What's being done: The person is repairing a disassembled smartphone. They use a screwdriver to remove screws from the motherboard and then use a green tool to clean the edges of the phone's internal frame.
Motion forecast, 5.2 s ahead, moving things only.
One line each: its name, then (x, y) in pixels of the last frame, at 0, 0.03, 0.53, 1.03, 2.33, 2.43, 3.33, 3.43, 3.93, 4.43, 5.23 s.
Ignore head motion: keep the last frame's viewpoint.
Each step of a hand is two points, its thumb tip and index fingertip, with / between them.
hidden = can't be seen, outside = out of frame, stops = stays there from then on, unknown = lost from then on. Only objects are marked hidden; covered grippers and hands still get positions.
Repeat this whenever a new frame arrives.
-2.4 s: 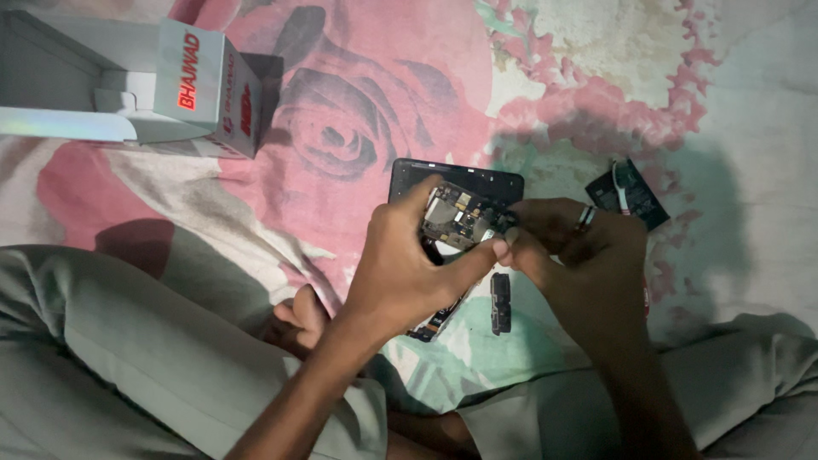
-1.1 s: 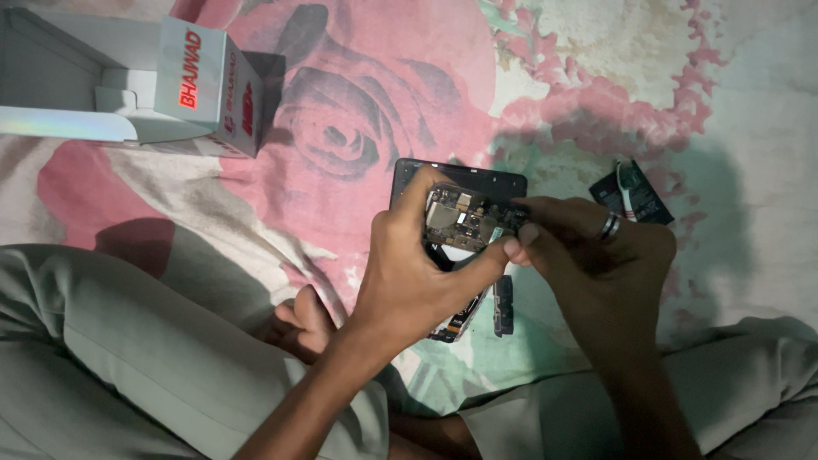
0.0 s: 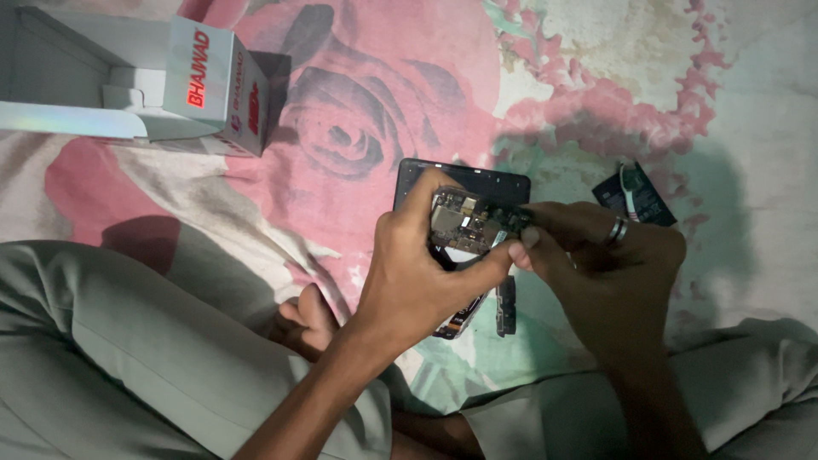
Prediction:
left hand: (515, 247)/(474, 211) (515, 247)/(474, 212) (510, 244)/(472, 203) (516, 244)/(483, 202) (482, 208)/(469, 192) (480, 209)/(467, 191) (508, 241)/(482, 197) (509, 244)/(485, 197) (519, 247)/(486, 198) (516, 243)/(488, 199) (522, 248)/(488, 201)
right hand: (527, 236)/(532, 210) (526, 237)/(532, 210) (528, 235)/(528, 210) (531, 233)/(533, 212) (512, 254)/(511, 210) (512, 252)/(512, 205) (535, 235)/(543, 207) (535, 236)/(543, 209) (547, 235)/(553, 216) (555, 237)/(556, 224) (551, 238)/(559, 205)

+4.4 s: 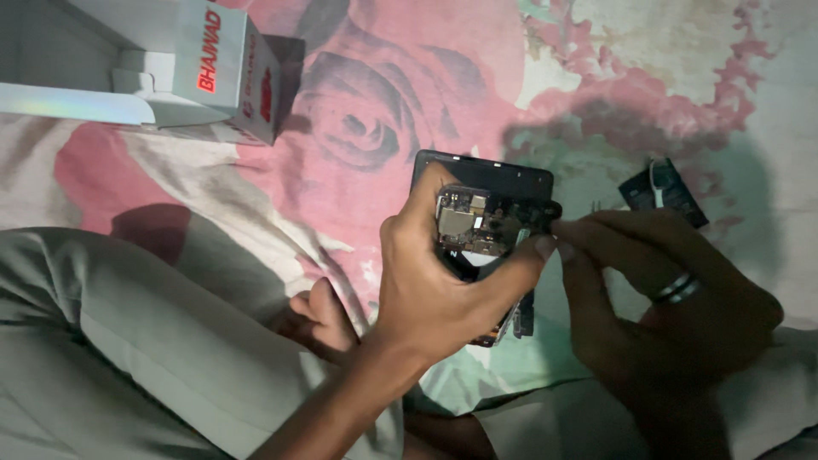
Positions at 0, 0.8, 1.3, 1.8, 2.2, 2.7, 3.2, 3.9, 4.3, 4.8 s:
left hand: (539, 242)/(509, 194) (545, 247)/(509, 197) (550, 255)/(503, 216) (553, 257)/(495, 221) (549, 254)/(501, 220) (546, 254)/(492, 222) (546, 247)/(499, 217) (543, 246)/(498, 219) (547, 253)/(490, 224) (553, 256)/(493, 225)
right hand: (578, 236)/(581, 222) (573, 236)/(584, 202) (577, 247)/(585, 218) (576, 251)/(585, 220) (563, 246)/(582, 219) (564, 246)/(580, 217) (565, 241)/(566, 214) (567, 239)/(570, 215) (570, 250)/(580, 221) (570, 253)/(577, 231)

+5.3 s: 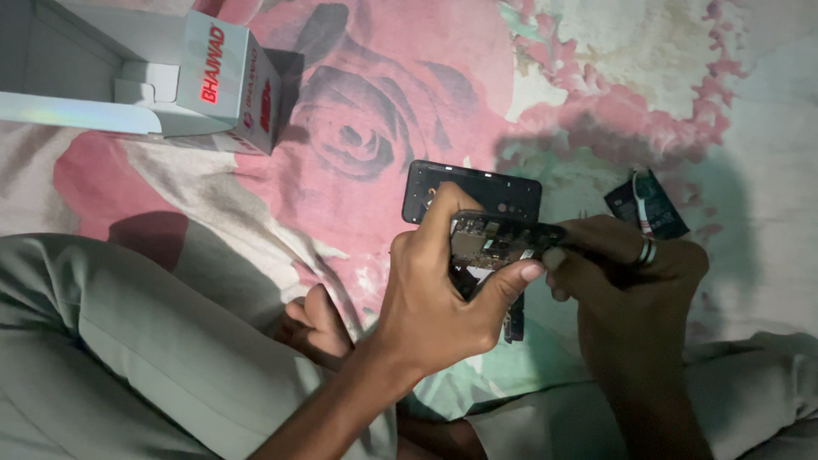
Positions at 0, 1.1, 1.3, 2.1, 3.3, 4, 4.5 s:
small black speaker cover piece: (515, 317) (515, 317) (514, 315) (528, 349) outside (525, 356) (493, 328)
left hand: (537, 261)/(482, 234) (480, 214)/(451, 182) (477, 203)/(469, 154) (471, 172)/(434, 54) (527, 138)/(523, 45) (491, 171)/(510, 75) (466, 234)/(475, 137)
right hand: (563, 260)/(561, 236) (532, 268)/(554, 268) (509, 280)/(539, 278) (527, 197)/(522, 173) (679, 189)/(693, 161) (543, 198)/(551, 186) (515, 232)/(532, 220)

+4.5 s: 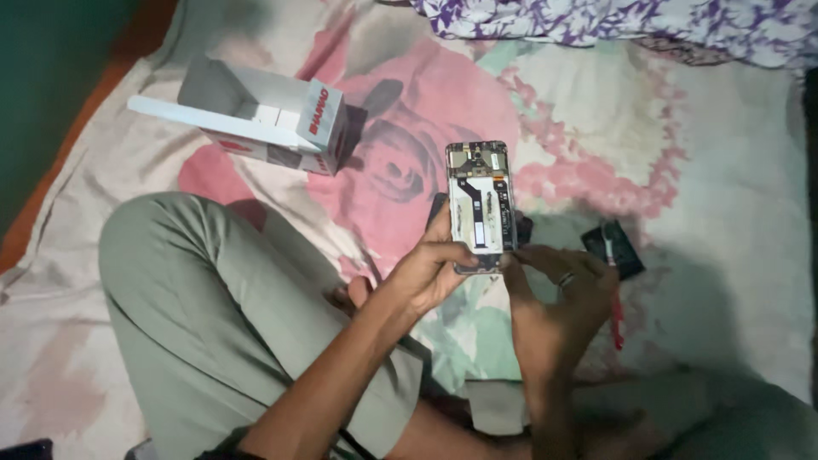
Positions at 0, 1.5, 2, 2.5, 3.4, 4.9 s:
small black speaker cover piece: (482, 263) (488, 258) (419, 204) (451, 228) (452, 225) (426, 227)
left hand: (470, 262)/(484, 187) (477, 267)/(469, 173) (410, 215)/(378, 134) (444, 239)/(423, 148) (445, 236)/(408, 144) (428, 234)/(394, 151)
right hand: (510, 263)/(524, 254) (531, 266)/(512, 276) (567, 273)/(550, 278) (523, 284)/(514, 284) (507, 293)/(509, 286) (527, 310)/(528, 305)

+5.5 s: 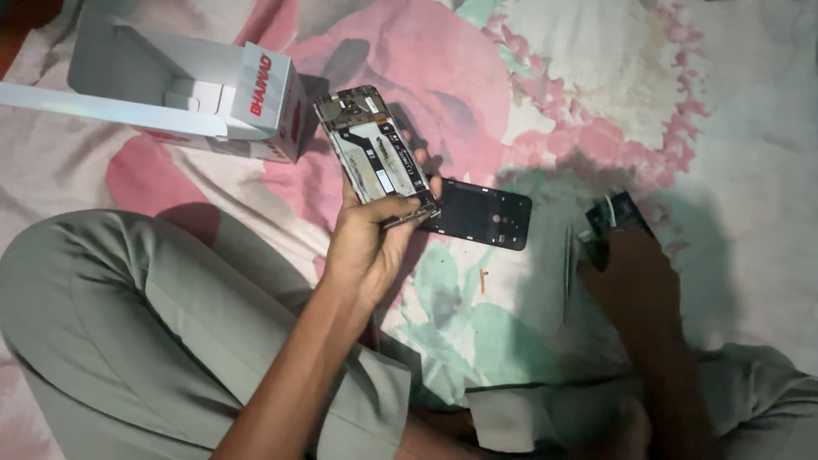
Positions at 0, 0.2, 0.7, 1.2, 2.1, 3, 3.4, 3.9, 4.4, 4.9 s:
small black speaker cover piece: (412, 211) (407, 202) (416, 212) (416, 215) (429, 224) (430, 225) (431, 230) (453, 254) stops
green and white screwdriver: (594, 249) (609, 239) (651, 217) (634, 210) (519, 205) (521, 205) (608, 187) (579, 244) (555, 243) (548, 237)
left hand: (414, 209)/(385, 132) (408, 210)/(362, 130) (403, 228)/(380, 129) (422, 217)/(394, 134) (432, 237)/(397, 138) (429, 234)/(403, 140) (420, 242)/(399, 138) (430, 270)/(430, 144) (438, 271)/(440, 152) (443, 269)/(442, 148)
right hand: (584, 261)/(606, 251) (601, 249)/(619, 257) (665, 222)/(690, 202) (624, 214)/(661, 195) (514, 210)/(532, 190) (519, 207)/(536, 189) (610, 196)/(647, 167) (572, 260)/(650, 227) (549, 245)/(606, 213) (542, 242)/(586, 207)

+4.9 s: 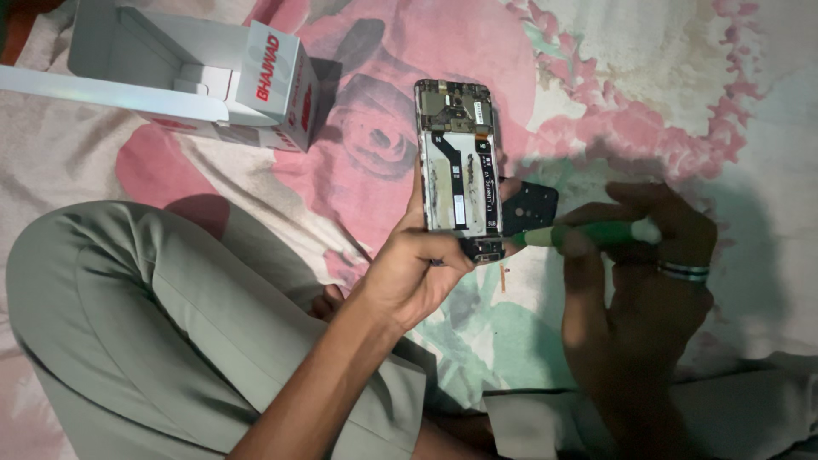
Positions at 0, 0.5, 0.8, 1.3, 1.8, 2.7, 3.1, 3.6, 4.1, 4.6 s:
green and white screwdriver: (583, 235) (595, 237) (614, 244) (603, 253) (596, 251) (559, 265) (572, 247) (576, 239) (559, 242) (570, 240)
left hand: (461, 265)/(461, 136) (470, 255)/(463, 139) (467, 253)/(464, 142) (461, 256)/(462, 144) (463, 254)/(466, 142) (452, 260)/(455, 142) (452, 261)/(459, 147) (455, 263)/(459, 148) (451, 249)/(442, 143) (452, 260)/(456, 153)
right hand: (570, 237)/(620, 200) (581, 239)/(649, 201) (600, 242)/(677, 219) (589, 248)/(666, 216) (583, 250)/(658, 216) (533, 263)/(570, 243) (562, 236)/(590, 232) (572, 241)/(598, 224) (547, 239)/(577, 225) (565, 233)/(582, 217)

